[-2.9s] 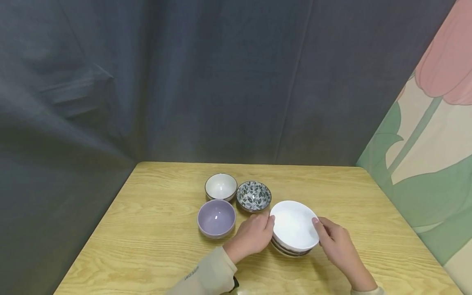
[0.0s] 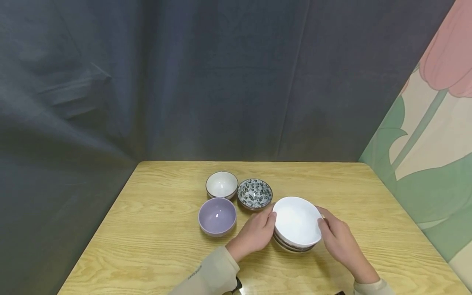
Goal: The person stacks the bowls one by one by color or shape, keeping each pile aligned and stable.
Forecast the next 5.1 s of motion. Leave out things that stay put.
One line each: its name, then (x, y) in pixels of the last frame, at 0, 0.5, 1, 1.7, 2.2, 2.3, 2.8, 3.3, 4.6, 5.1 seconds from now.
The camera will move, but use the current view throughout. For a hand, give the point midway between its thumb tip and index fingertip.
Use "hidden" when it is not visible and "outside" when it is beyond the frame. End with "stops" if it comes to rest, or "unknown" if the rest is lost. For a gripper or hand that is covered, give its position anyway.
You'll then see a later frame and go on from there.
left hand: (281, 206) (280, 208) (281, 209) (282, 207) (283, 206) (281, 208) (226, 202) (207, 186) stops
right hand: (322, 211) (322, 210) (322, 209) (323, 208) (323, 207) (321, 207) (312, 210) (250, 240) (254, 230) (256, 229)

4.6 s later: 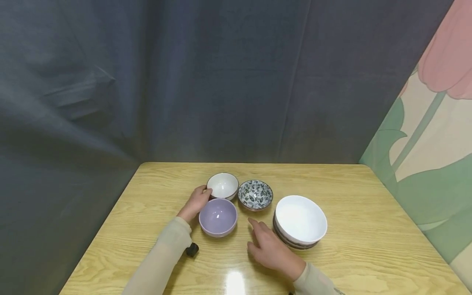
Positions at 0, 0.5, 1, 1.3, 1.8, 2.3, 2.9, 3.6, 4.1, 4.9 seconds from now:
small white bowl with dark rim: (223, 187) (219, 186) (215, 185) (207, 184) (201, 184) (201, 185) (203, 187) (210, 197) (213, 203) (214, 205)
left hand: (215, 188) (211, 188) (207, 188) (202, 190) (195, 189) (195, 191) (197, 192) (203, 200) (206, 205) (206, 208)
right hand: (255, 231) (257, 230) (257, 230) (258, 230) (262, 229) (258, 228) (252, 220) (243, 207) (237, 205) (238, 207)

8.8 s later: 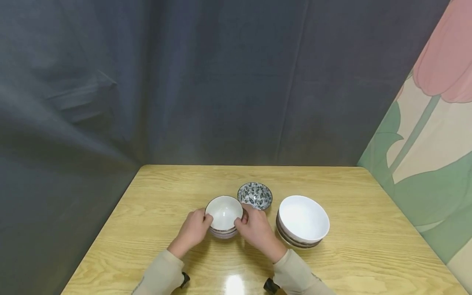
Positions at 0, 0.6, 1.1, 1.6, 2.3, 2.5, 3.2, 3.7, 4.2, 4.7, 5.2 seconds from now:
left hand: (213, 220) (214, 219) (213, 219) (214, 219) (214, 207) (214, 205) (213, 207) (216, 208) stops

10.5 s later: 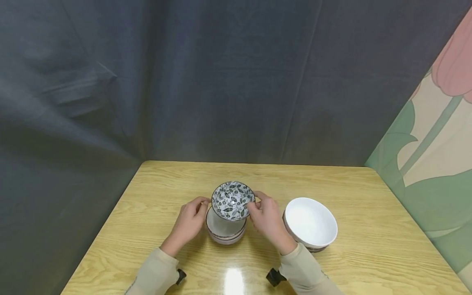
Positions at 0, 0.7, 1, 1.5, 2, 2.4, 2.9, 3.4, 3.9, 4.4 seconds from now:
small white bowl with dark rim: (225, 225) (225, 225) (225, 225) (225, 225) (225, 225) (227, 236) (230, 237) (236, 238) (237, 236) (240, 233)
purple bowl: (226, 240) (226, 240) (226, 240) (226, 240) (226, 240) (226, 240) (228, 241) (234, 239) (235, 238) (238, 236)
floral patterned bowl: (233, 202) (230, 206) (229, 206) (227, 210) (227, 213) (226, 213) (229, 214) (235, 213) (237, 210) (240, 210)
left hand: (214, 202) (214, 206) (214, 206) (215, 204) (216, 212) (218, 209) (220, 207) (227, 207) (229, 205) (231, 205)
right hand: (255, 198) (251, 201) (250, 202) (249, 205) (248, 207) (247, 208) (251, 208) (257, 207) (259, 206) (261, 205)

